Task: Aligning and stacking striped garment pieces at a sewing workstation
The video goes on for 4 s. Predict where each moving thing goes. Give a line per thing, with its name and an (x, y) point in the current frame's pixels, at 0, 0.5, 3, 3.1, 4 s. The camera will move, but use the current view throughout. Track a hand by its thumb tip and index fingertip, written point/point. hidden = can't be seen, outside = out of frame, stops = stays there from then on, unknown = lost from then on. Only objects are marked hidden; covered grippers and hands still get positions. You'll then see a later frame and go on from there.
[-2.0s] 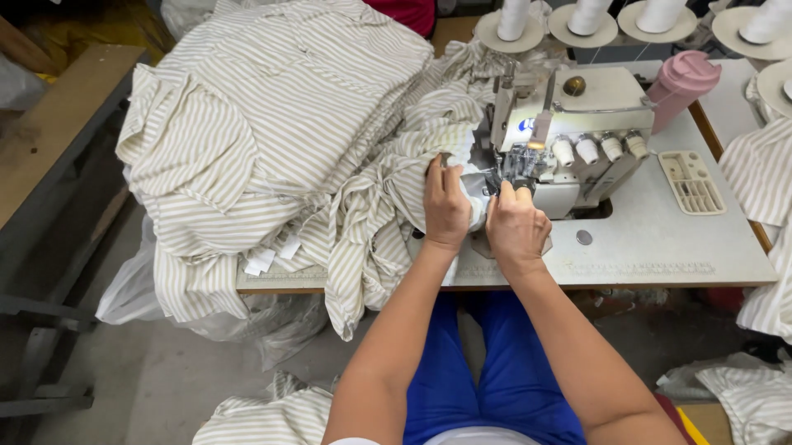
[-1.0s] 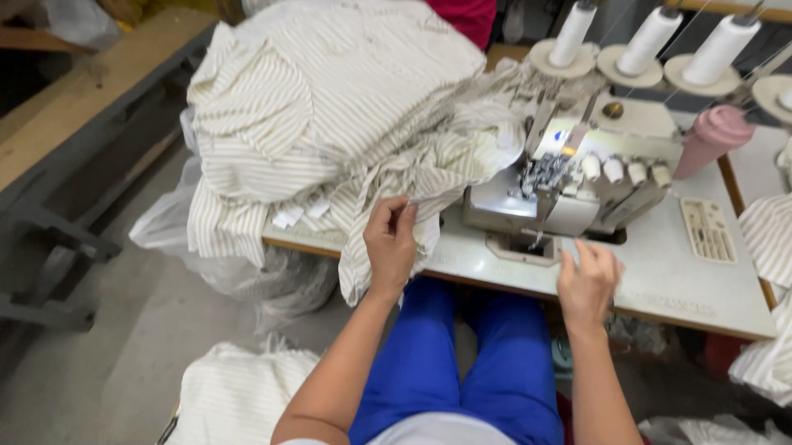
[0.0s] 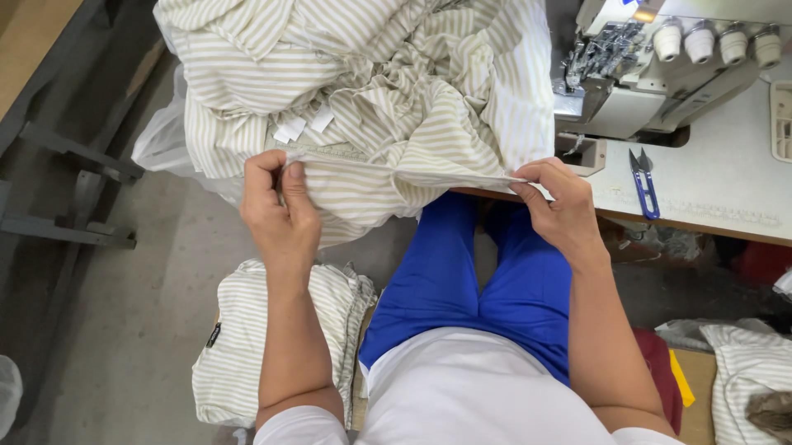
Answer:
beige and white striped garment: (415, 148) (391, 171) hidden (270, 271) (266, 332)
left hand: (287, 164)/(290, 163) (283, 132)/(283, 131) unknown
right hand: (509, 181)/(512, 180) (526, 208)/(520, 214) unknown

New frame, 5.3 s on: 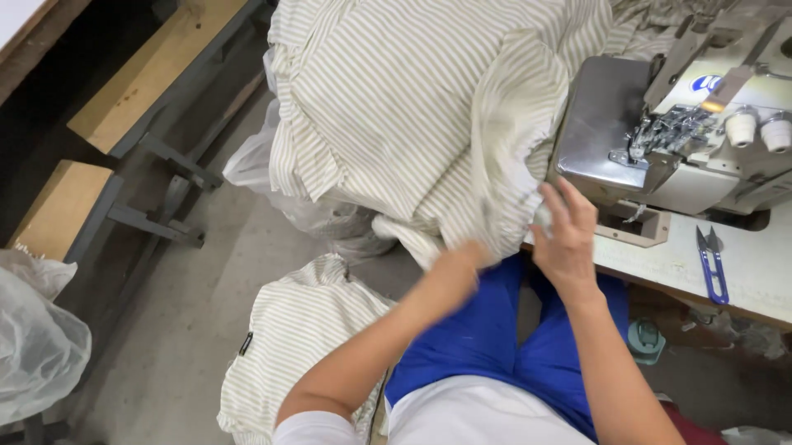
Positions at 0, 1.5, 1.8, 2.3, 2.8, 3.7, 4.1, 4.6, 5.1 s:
beige and white striped garment: (476, 155) (519, 326) (502, 323) (510, 319) (536, 301) (552, 292) (567, 295) (537, 302) (523, 298)
left hand: (483, 264)/(485, 262) (490, 275)/(491, 244) (470, 282)/(456, 278) (488, 244)/(481, 242) (523, 176)/(520, 189) (472, 139)/(472, 140) (494, 169)/(497, 166) (494, 196)/(494, 191) (483, 197)/(477, 191)
right hand: (534, 220)/(544, 183) (540, 289)/(546, 272) (487, 244)/(498, 246) (494, 246)/(491, 250) (568, 297)/(574, 287) (616, 294)/(628, 298) (689, 325)/(703, 339) (557, 290)/(573, 269) (531, 254)/(539, 259)

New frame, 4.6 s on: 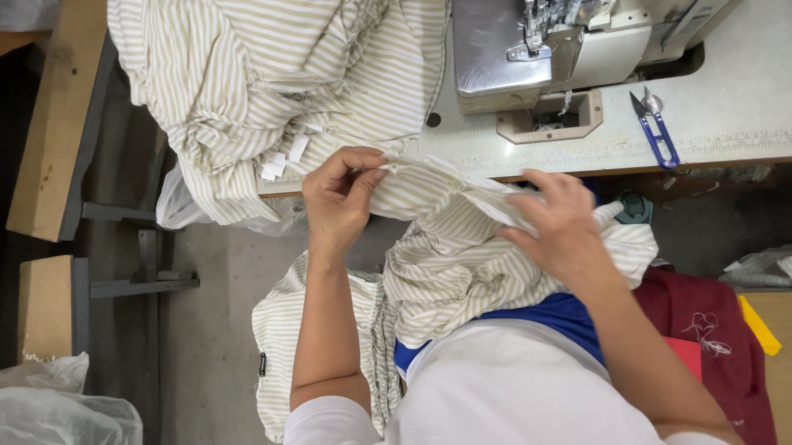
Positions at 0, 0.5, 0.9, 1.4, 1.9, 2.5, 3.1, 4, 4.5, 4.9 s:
beige and white striped garment: (476, 253) (463, 253) (467, 253) (483, 258) (487, 267) (500, 253) (509, 246) (521, 234) (518, 236) (517, 245)
left hand: (385, 165)/(381, 161) (381, 166)/(374, 161) (398, 163)/(387, 159) (448, 189)/(436, 185) (457, 200)/(453, 195) (474, 243)/(468, 243) (474, 181)/(471, 174) (476, 172)/(475, 170) (476, 172)/(472, 173) (480, 167)/(475, 157)
right hand: (501, 226)/(508, 199) (460, 202)/(469, 204) (475, 196)/(481, 201) (507, 219)/(525, 227) (464, 200)/(461, 193) (557, 183)/(552, 187) (584, 168)/(583, 169) (591, 162)/(594, 161) (592, 164)/(594, 161) (587, 170)/(585, 168)

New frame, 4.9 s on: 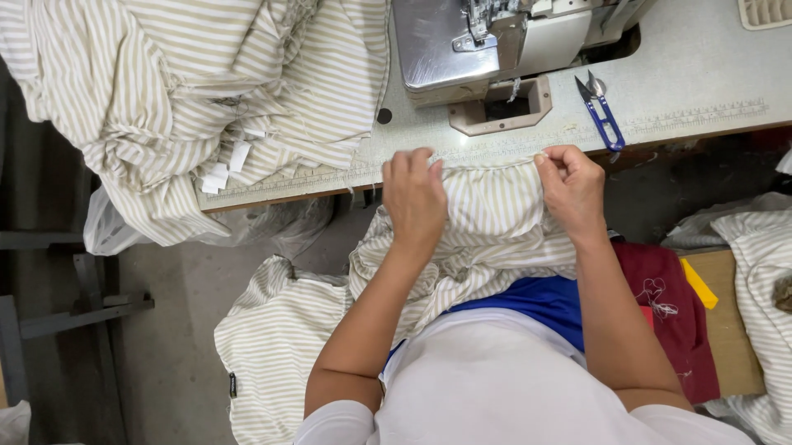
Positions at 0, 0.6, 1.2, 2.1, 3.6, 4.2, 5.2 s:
beige and white striped garment: (483, 241) (486, 247) (485, 255) (461, 231) (459, 247) (449, 250) (480, 234)
left hand: (438, 165)/(433, 155) (498, 170)/(499, 165) (489, 175)/(491, 165) (353, 283)/(348, 268) (438, 274)/(424, 264) (330, 256)/(333, 246) (450, 289)/(441, 286)
right hand: (543, 159)/(541, 157) (519, 171)/(516, 165) (495, 183)/(497, 168) (560, 105)/(567, 113) (502, 189)/(501, 195) (518, 191)/(522, 193) (498, 194)/(504, 196)

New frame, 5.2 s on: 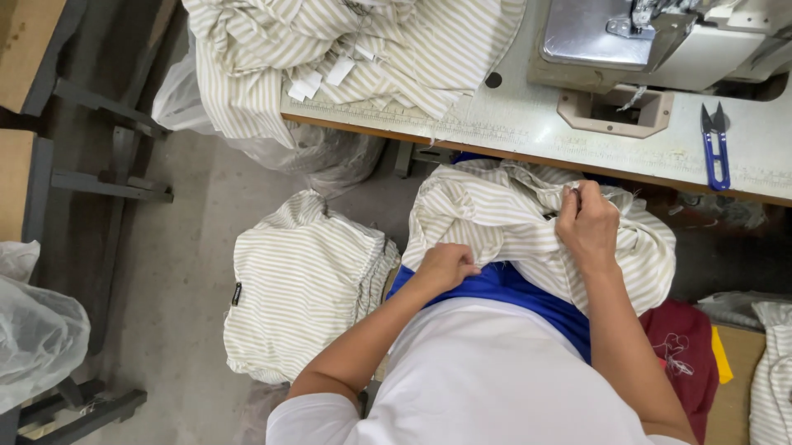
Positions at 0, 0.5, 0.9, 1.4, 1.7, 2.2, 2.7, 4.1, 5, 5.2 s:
beige and white striped garment: (532, 225) (535, 231) (516, 223) (519, 221) (544, 233) (551, 232) (541, 237) (567, 243) (559, 237) (551, 238)
left hand: (480, 269)/(471, 264) (486, 275)/(480, 276) (439, 198)/(433, 195) (436, 192)/(429, 192) (378, 213)/(385, 206) (460, 170)/(467, 171) (458, 180)/(463, 171) (504, 185)/(496, 168) (511, 188)/(505, 179) (517, 197)/(512, 184)
right hand: (569, 190)/(574, 194) (571, 193)/(577, 191) (570, 196)/(574, 198) (591, 192)/(590, 199) (696, 202)/(701, 194) (645, 162)/(642, 178) (496, 152)/(491, 153) (512, 183)/(506, 183) (519, 194)/(513, 196) (512, 203)/(519, 201)

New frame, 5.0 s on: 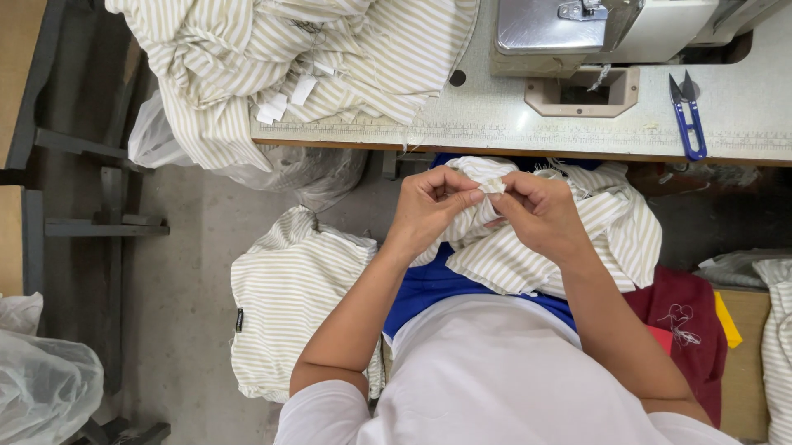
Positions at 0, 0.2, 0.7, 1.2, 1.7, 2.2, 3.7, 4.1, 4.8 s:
beige and white striped garment: (538, 235) (532, 236) (526, 227) (534, 232) (526, 232) (522, 232) (545, 234) (543, 239) (547, 233)
left hand: (485, 191)/(478, 183) (493, 199)/(486, 187) (459, 233)/(460, 232) (479, 221)/(472, 207) (465, 203)/(473, 199) (471, 187)/(456, 182) (507, 176)/(501, 163) (518, 193)/(514, 182) (531, 130)/(538, 120)
right hand: (494, 196)/(489, 199) (489, 205)/(496, 202) (536, 208)/(541, 206) (563, 218)/(565, 218) (594, 183)/(600, 183) (594, 178)/(600, 180) (536, 171)/(529, 172) (531, 170)/(529, 172) (549, 126)/(554, 128)

